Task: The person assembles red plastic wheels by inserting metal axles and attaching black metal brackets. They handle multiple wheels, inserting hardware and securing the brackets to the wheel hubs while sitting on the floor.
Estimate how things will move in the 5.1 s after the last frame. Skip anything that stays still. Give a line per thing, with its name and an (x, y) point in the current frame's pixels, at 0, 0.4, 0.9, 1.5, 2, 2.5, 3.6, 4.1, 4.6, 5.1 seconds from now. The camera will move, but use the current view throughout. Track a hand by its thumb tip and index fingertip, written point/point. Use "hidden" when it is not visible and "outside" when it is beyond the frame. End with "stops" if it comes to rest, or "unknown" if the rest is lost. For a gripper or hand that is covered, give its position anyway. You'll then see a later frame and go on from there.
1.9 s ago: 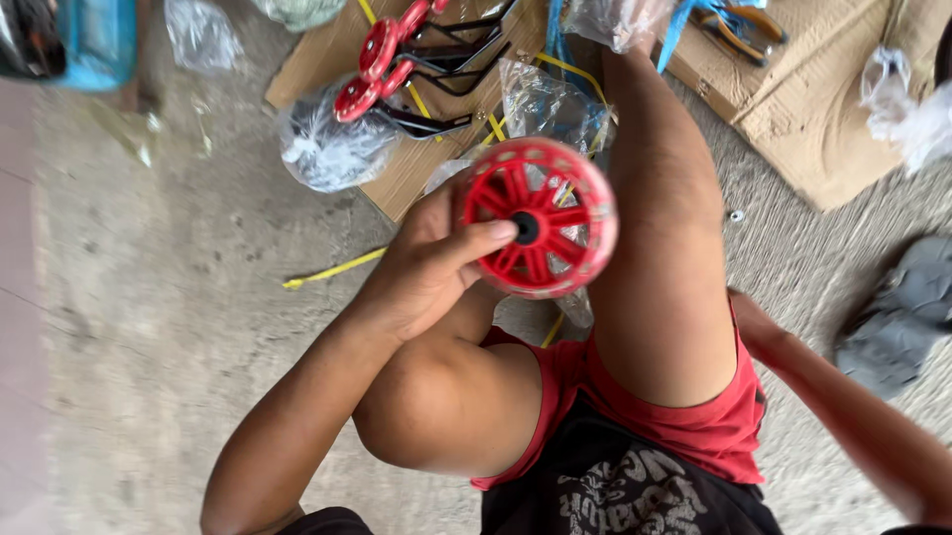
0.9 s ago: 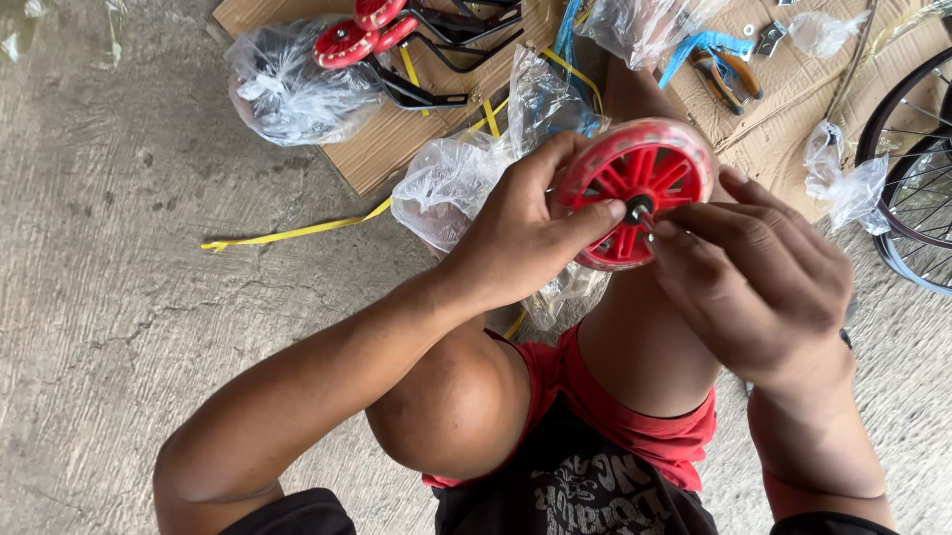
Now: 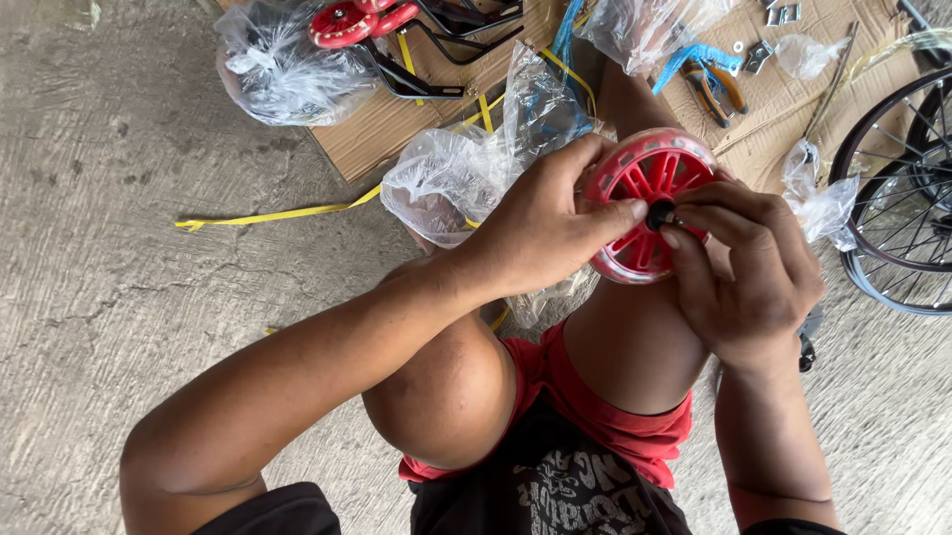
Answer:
red plastic wheel: (654, 207) (711, 207) (770, 202) (767, 204) (743, 169) (562, 167) (558, 169) (614, 160) (646, 166) (654, 163)
metal axle bolt: (672, 218) (742, 197) (720, 213) (719, 217) (714, 199) (549, 194) (550, 182) (616, 175) (649, 184) (665, 175)
small metal nut: hidden hidden hidden hidden hidden hidden (661, 264) (695, 217) (681, 187) (694, 198)
left hand: (641, 208)/(631, 169) (663, 224)/(685, 183) (711, 234)/(719, 185) (728, 242)/(712, 191) (732, 224)/(723, 161) (561, 183)/(564, 137) (559, 169)/(556, 149) (608, 163)/(601, 177) (638, 168)/(632, 183) (658, 180)/(662, 175)
right hand: (667, 214)/(694, 203) (764, 195)/(776, 186) (769, 194)/(810, 210) (763, 203)/(796, 206) (757, 208)/(747, 149) (585, 206)/(594, 178) (658, 256)/(671, 252) (698, 233)/(728, 211) (670, 203)/(704, 174) (682, 210)/(719, 185)

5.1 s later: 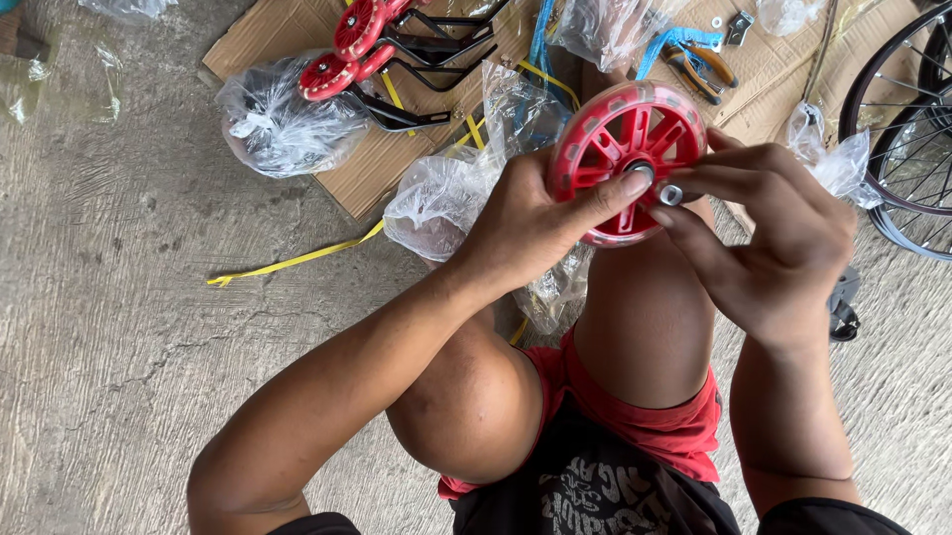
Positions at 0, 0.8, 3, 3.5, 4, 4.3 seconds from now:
red plastic wheel: (628, 163) (395, 133) (422, 258) (435, 219) (435, 182) (424, 179)
metal axle bolt: (641, 174) (383, 143) (406, 284) (423, 245) (426, 203) (416, 196)
small metal nut: (671, 193) (387, 141) (408, 282) (424, 242) (429, 203) (419, 195)
clear plastic parts bag: (610, 30) (610, 30) hidden hidden hidden outside
left hand: (631, 182)/(641, 172) (355, 143)/(376, 104) (395, 259)/(382, 228) (405, 221)/(406, 187) (412, 188)/(418, 159) (404, 182)/(408, 157)
right hand: (661, 206)/(694, 177) (638, 208)/(649, 199) unknown

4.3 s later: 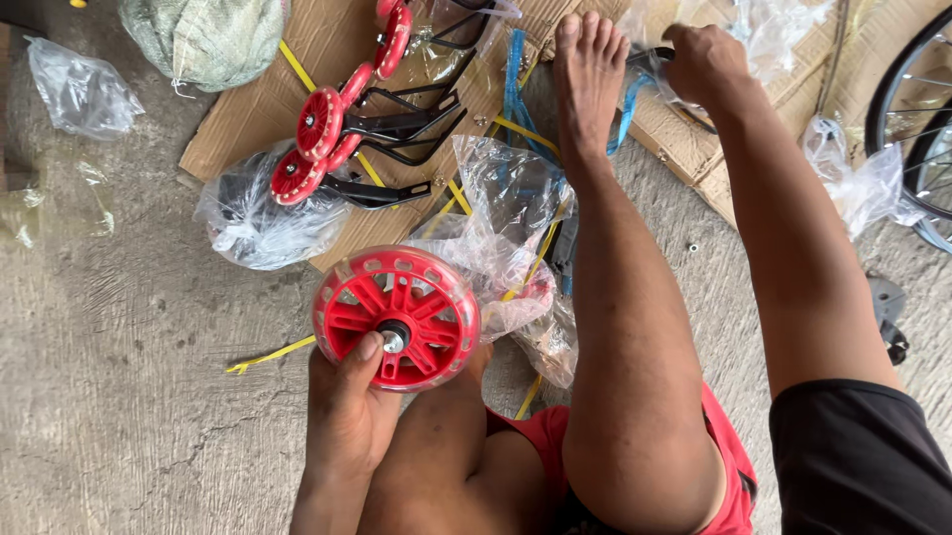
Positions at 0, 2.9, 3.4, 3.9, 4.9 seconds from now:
red plastic wheel: (396, 320) (442, 298) (436, 302) (440, 302) (429, 307)
metal axle bolt: (390, 340) (434, 321) (428, 326) (431, 326) (444, 314)
small metal nut: (393, 339) (437, 320) (431, 324) (434, 324) (448, 313)
black metal bracket: (654, 55) hidden hidden hidden (737, 339)
clear plastic parts bag: (759, 37) hidden (720, 69) stops
left hand: (371, 339)/(378, 291) (414, 320)/(421, 270) (410, 323)/(417, 273) (409, 325)/(417, 269) (415, 351)/(451, 301)

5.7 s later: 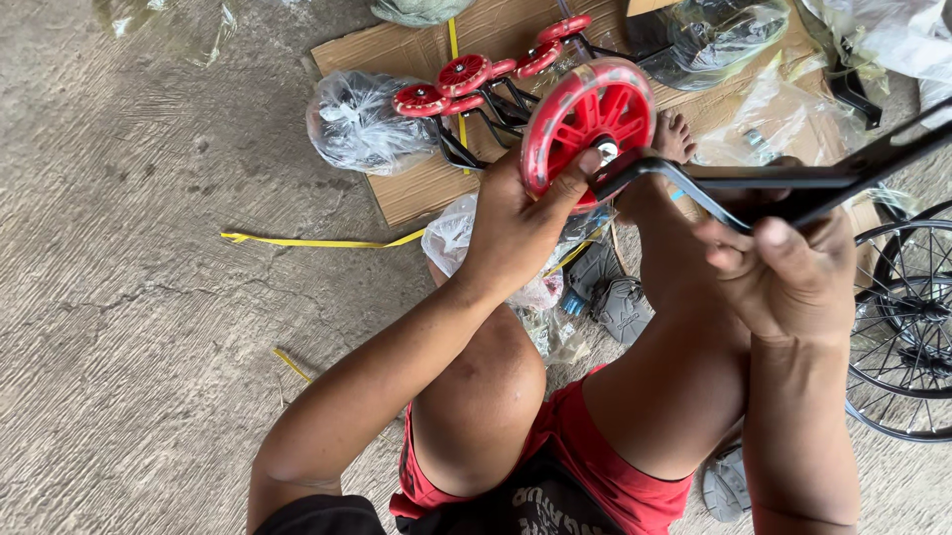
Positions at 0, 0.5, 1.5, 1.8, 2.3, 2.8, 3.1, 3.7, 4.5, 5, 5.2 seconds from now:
red plastic wheel: (589, 135) (609, 152) (606, 216) (605, 222) (497, 213) (489, 196) (605, 228) (652, 251) (683, 265) (696, 264) (697, 264)
metal axle bolt: (607, 152) (625, 166) hidden hidden (490, 235) (481, 212) (604, 246) (645, 260) (702, 278) hidden hidden
black metal bracket: (788, 186) (799, 194) (702, 177) (684, 186) (423, 185) (406, 132) (485, 122) (641, 180) (765, 189) (814, 248) (820, 242)
small metal nut: (669, 328) (669, 328) (669, 328) (669, 328) (669, 328) (670, 313) (670, 301) (672, 257) (706, 279) (719, 282) (724, 284)
left hand: (592, 162)/(597, 144) (613, 176)/(612, 155) (619, 255)/(611, 232) (613, 252)/(592, 231) (500, 229)/(480, 228) (493, 199)/(473, 188) (606, 234)/(589, 237) (665, 248)/(646, 255) (722, 246)/(691, 193) (733, 265)/(667, 137) (734, 272)/(668, 138)
right hand: (779, 222)/(761, 203) (833, 240)/(792, 214) (648, 272)/(700, 230) (645, 273)/(699, 231) (698, 370)/(707, 368) (664, 319)/(677, 310) (713, 301)/(720, 299) (683, 259)/(699, 248) (703, 285)/(713, 266) (717, 282)/(720, 258) (720, 284)/(724, 259)

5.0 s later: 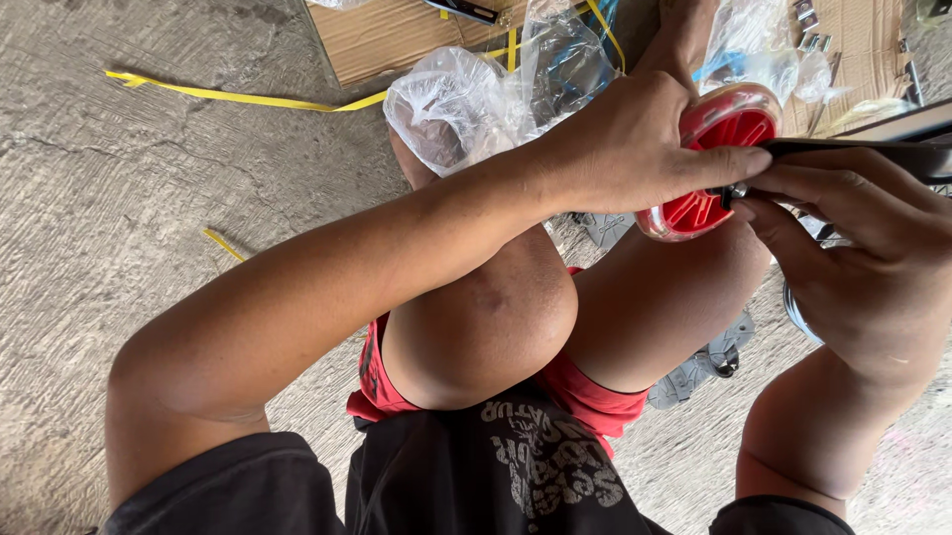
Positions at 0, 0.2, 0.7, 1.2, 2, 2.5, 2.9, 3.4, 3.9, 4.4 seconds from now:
red plastic wheel: (710, 162) (711, 163) (715, 163) (720, 161) (722, 160) (722, 159) (728, 158) stops
black metal bracket: (870, 155) (882, 147) (884, 157) (888, 161) (892, 156) (890, 156) (895, 152) stops
small metal nut: (738, 190) (742, 193) (742, 191) (747, 191) (751, 187) (753, 184) (759, 184) (760, 183) (763, 182) hidden
left hand: (755, 168)/outside (754, 176)/outside (753, 168)/outside (770, 167)/(689, 103) (775, 163)/(689, 133) (774, 163)/(689, 133) (781, 161)/(692, 137) (784, 157)/(699, 146) (789, 155)/(700, 143) (790, 152)/(702, 145)
right hand: (741, 191)/(758, 159) (742, 194)/(761, 160) (739, 190)/(768, 171) (747, 188)/(772, 166) (750, 190)/(774, 167) (754, 191)/(775, 165) (760, 196)/(784, 168) (766, 193)/(784, 168) stops

